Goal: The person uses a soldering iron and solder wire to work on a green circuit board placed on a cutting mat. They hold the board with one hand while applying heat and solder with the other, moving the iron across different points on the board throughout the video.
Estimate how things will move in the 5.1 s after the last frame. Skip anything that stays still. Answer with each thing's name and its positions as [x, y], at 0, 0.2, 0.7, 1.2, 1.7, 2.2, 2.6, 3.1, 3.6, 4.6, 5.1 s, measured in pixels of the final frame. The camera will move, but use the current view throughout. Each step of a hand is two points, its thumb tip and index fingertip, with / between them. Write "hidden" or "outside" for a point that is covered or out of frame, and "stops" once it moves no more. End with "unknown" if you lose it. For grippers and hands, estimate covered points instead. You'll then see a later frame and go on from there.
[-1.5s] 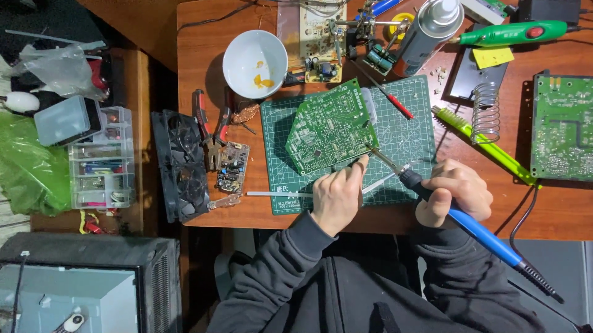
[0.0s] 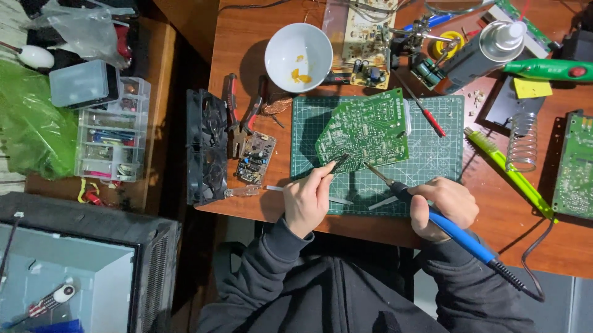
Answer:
right hand: [414, 192]/[408, 193] [412, 192]/[406, 194] [409, 195]/[404, 198] [406, 197]/[404, 202] [406, 199]/[403, 202] [407, 199]/[403, 202] [406, 200]/[403, 201] [407, 201]/[403, 198] [407, 200]/[402, 196] [419, 201]/[412, 200] [418, 204]/[410, 205]

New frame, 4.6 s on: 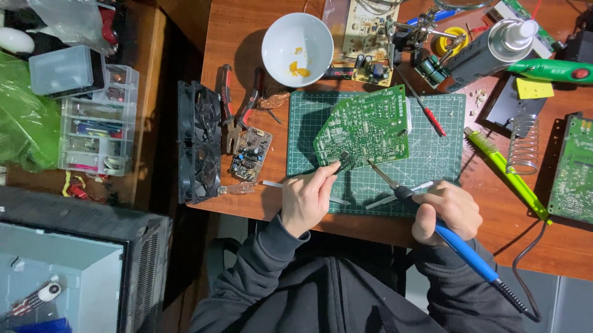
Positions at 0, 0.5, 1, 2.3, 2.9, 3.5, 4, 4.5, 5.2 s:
right hand: [420, 203]/[412, 201] [419, 206]/[410, 206] [414, 204]/[406, 205] [412, 207]/[406, 209] [411, 206]/[405, 208] [410, 202]/[404, 203] [412, 202]/[405, 204] [408, 201]/[406, 209] [408, 199]/[405, 206]

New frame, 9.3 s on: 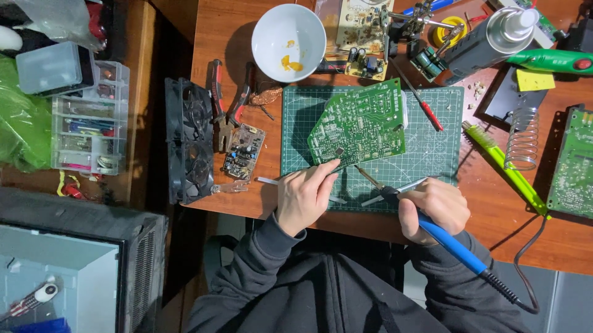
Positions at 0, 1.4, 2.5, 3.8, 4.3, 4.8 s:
blue-handled soldering iron: [433, 229] [425, 223] [443, 236] [441, 234] [443, 245] [436, 243]
left hand: [335, 175]/[340, 163] [336, 176]/[340, 164] [333, 174]/[339, 162] [338, 178]/[338, 170] stops
right hand: [403, 197]/[400, 205] [391, 190]/[391, 199] [421, 205]/[411, 208] [413, 202]/[406, 207] [418, 216]/[408, 216] [412, 215]/[402, 215]

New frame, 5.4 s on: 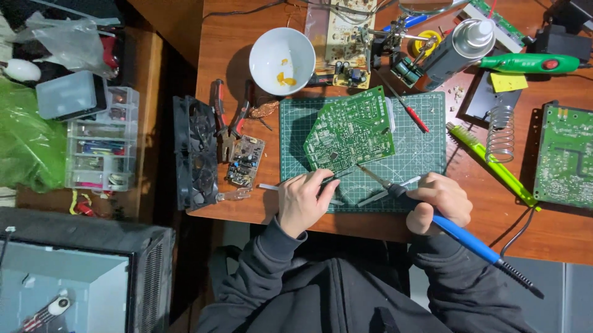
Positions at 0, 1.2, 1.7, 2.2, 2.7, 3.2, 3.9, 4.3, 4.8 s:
blue-handled soldering iron: [443, 223] [462, 219] [453, 218] [465, 224] [468, 228] [458, 225] [445, 219] [436, 216] [437, 215]
left hand: [336, 183]/[332, 178] [325, 177]/[324, 172] [328, 177]/[327, 175] [330, 179]/[331, 173] [340, 184]/[342, 177] [340, 184]/[346, 177] [319, 176]/[325, 171] [314, 174]/[320, 167] [319, 175]/[326, 167]
right hand: [421, 205]/[405, 198] [463, 207]/[436, 192] [428, 187]/[414, 189] [460, 200]/[435, 195] [464, 205]/[437, 200] [447, 198]/[428, 198] [429, 195]/[415, 191] [417, 193]/[404, 190] [418, 190]/[406, 189]

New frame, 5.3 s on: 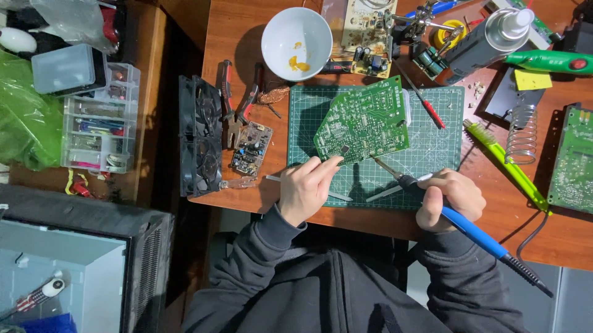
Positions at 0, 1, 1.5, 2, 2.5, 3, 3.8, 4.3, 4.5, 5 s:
blue-handled soldering iron: [453, 216] [441, 216] stops
right hand: [431, 186]/[419, 189] [418, 186]/[409, 190] [418, 185]/[408, 189] [421, 185]/[409, 187] [421, 186]/[409, 188] [421, 186]/[409, 187] [417, 185]/[408, 189] stops

